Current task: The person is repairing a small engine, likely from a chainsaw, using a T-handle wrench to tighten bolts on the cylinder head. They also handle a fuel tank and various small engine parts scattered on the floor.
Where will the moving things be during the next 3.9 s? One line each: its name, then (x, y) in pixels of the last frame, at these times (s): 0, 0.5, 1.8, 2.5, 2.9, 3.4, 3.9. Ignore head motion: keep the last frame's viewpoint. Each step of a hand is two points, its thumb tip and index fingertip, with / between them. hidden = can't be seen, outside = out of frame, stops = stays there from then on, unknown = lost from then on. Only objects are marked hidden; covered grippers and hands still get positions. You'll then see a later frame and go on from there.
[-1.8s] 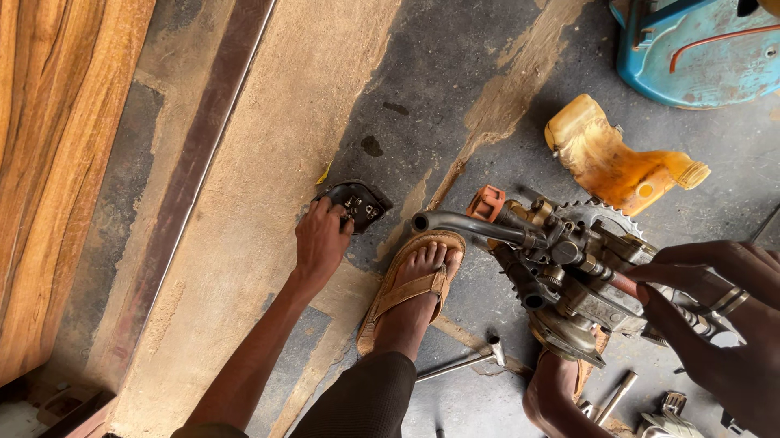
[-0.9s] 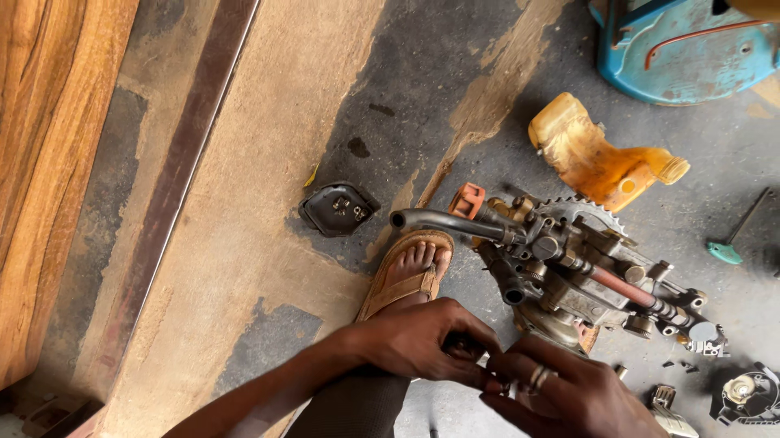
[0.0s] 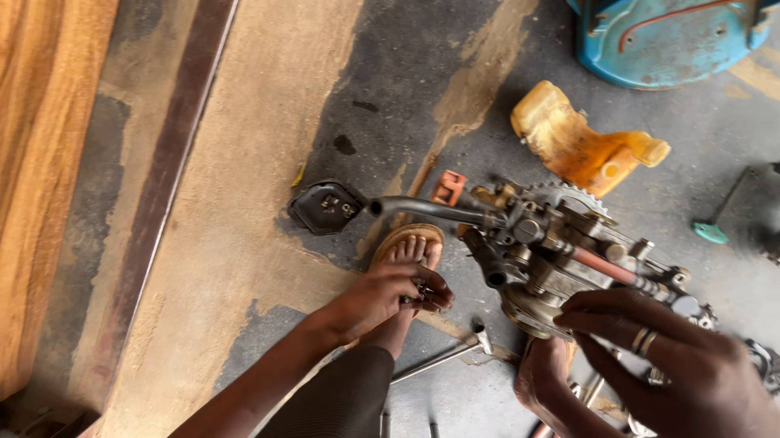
handful of small bolts and nuts: (420, 292) (423, 296) (410, 288) (374, 285) (372, 284) (367, 285) (368, 279)
small steel bolt: hidden hidden hidden (679, 285) (656, 268) hidden hidden
left hand: (418, 290)/(445, 289) (418, 265)/(454, 283) (404, 283)/(422, 282) (378, 275)/(391, 276) (377, 276)/(389, 275) (372, 275)/(384, 276) (368, 273)/(379, 273)
right hand: (578, 344)/(568, 319) (637, 347)/(622, 313) (649, 331)/(637, 308) (690, 310)/(686, 284) (672, 289)/(661, 268) (666, 263)/(676, 283) (691, 299)/(654, 267)

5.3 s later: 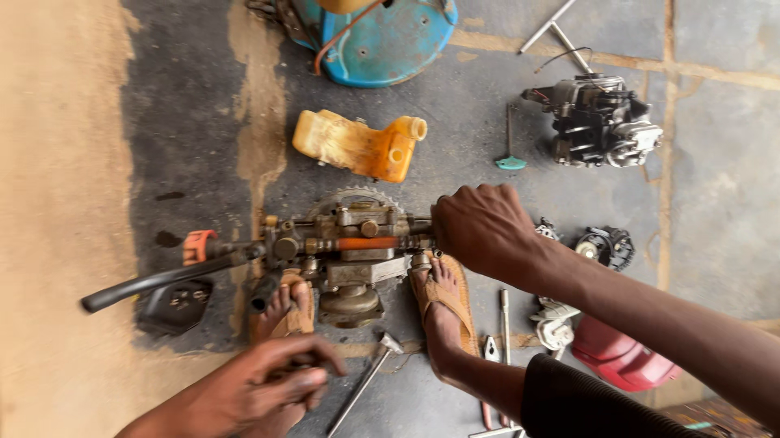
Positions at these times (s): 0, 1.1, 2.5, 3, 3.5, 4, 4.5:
handful of small bolts and nuts: (296, 369) (349, 348) (356, 350) (326, 263) (284, 262) (241, 260) hidden
small steel bolt: hidden hidden hidden (393, 268) (317, 234) (301, 231) hidden
left hand: (323, 376)/(335, 381) (385, 352)/(377, 357) (376, 357)/(388, 347) (373, 285)/(384, 264) (285, 231)/(294, 222) (282, 272)/(271, 255) (288, 291)/(310, 274)
right hand: (438, 216)/(458, 229) (477, 306)/(449, 293) (464, 290)/(447, 271) (426, 293)/(414, 263) (337, 250)/(320, 229) (319, 237)/(307, 224) (333, 243)/(322, 233)

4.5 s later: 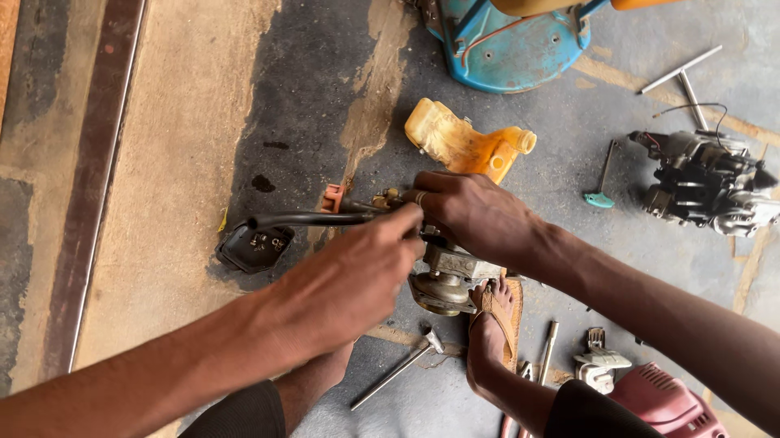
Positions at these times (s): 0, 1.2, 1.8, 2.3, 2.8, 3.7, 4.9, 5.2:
steel T-handle socket wrench: (547, 361) (547, 361) (547, 361) (547, 361) (547, 361) (683, 313) (767, 293) (711, 279)
left hand: (385, 257)/(407, 247) (364, 260)/(377, 244) (366, 253)/(377, 233) (349, 258)/(360, 233) (354, 262)/(361, 240) (489, 204)/(497, 169) (628, 251)/(665, 238) (623, 255)/(647, 236)
right hand: (427, 224)/(420, 212) (460, 230)/(454, 212) (467, 233)/(458, 214) (567, 205)/(568, 194) (558, 269)/(560, 265) (702, 355)/(707, 342) outside outside

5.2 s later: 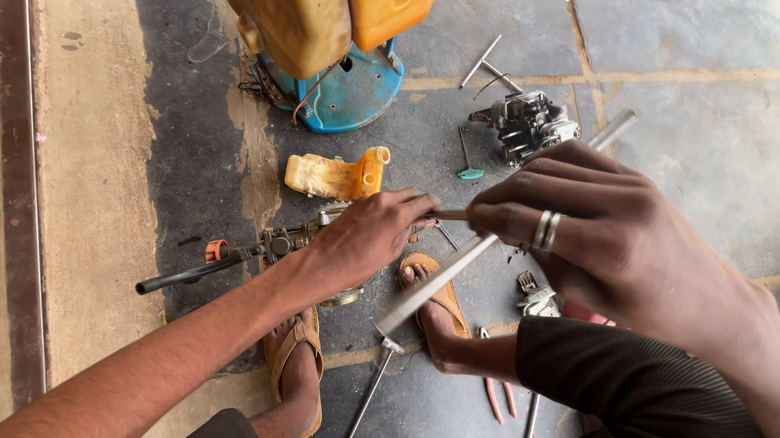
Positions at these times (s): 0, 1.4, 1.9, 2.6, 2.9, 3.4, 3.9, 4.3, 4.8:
steel T-handle socket wrench: (475, 219) (490, 197) (496, 204) (483, 209) (478, 201) (472, 210) (497, 201) (484, 193) (471, 195)
left hand: (423, 229)/(433, 208) (429, 218)/(454, 189) (435, 215)/(456, 197) (437, 219)/(464, 195) (439, 212)/(452, 192) (431, 217)/(455, 201) (430, 209)/(458, 190) (425, 203)/(449, 186) (424, 198)/(444, 185)
right hand: (527, 261)/(475, 200) (488, 260)/(487, 148) (502, 214)/(520, 182) (506, 216)/(528, 196) (501, 205)/(526, 192) (508, 196)/(534, 194) (519, 183)/(542, 183) (511, 179)/(525, 155) (491, 201)/(498, 160)

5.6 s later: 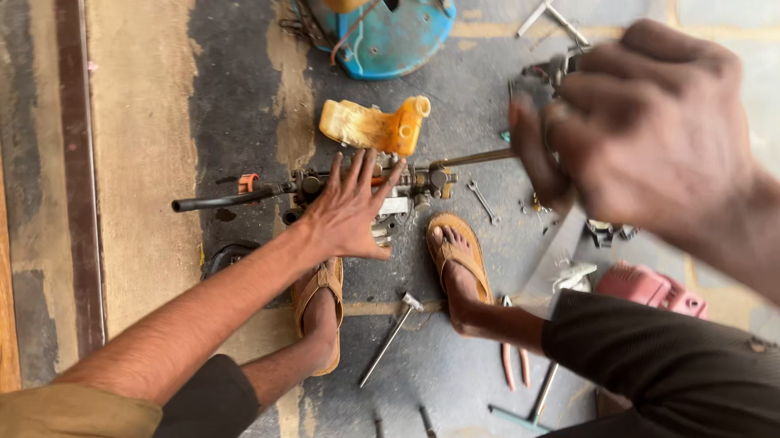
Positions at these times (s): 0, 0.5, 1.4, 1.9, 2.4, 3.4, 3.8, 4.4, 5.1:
steel T-handle socket wrench: (500, 155) (478, 169) (421, 169) (459, 105) (465, 67) (519, 180) (516, 178) (494, 203) (505, 153)
left hand: (387, 255)/(399, 154) (391, 241)/(400, 155) (399, 232)/(392, 159) (400, 231)/(392, 155) (402, 229)/(392, 154) (398, 229)/(390, 153) (399, 229)/(392, 153) (416, 237)/(403, 145) (463, 176)/(476, 158)
right hand: (523, 116)/(589, 138) (480, 208)/(486, 183) (389, 166)/(439, 130) (450, 79)/(494, 93) (455, 29)/(482, 41) (583, 209)/(564, 188) (574, 199)/(557, 184) (560, 226)/(496, 174) (584, 221)/(563, 165)

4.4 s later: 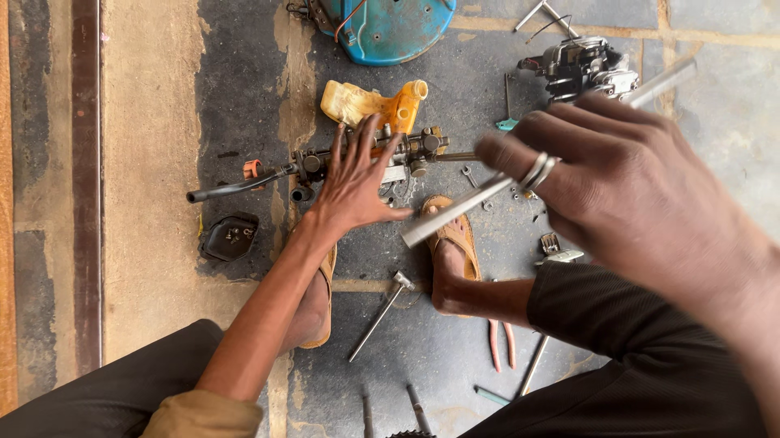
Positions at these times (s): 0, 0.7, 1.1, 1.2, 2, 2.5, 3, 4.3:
steel T-handle socket wrench: (487, 164) (501, 125) (503, 146) (510, 153) (492, 189) (514, 152) (511, 141) (516, 146)
left hand: (413, 215)/(406, 124) (461, 151)/(474, 134) (466, 162)/(482, 139) (465, 161)/(487, 142) (464, 168)/(493, 149) (471, 162)/(490, 147) (464, 157)/(483, 137) (468, 162)/(488, 140)
right hand: (546, 188)/(491, 135) (567, 182)/(551, 129) (568, 164)/(512, 106) (556, 176)/(517, 114) (527, 168)/(556, 158) (555, 167)/(568, 147) (548, 155)/(536, 86) (530, 154)/(532, 126)

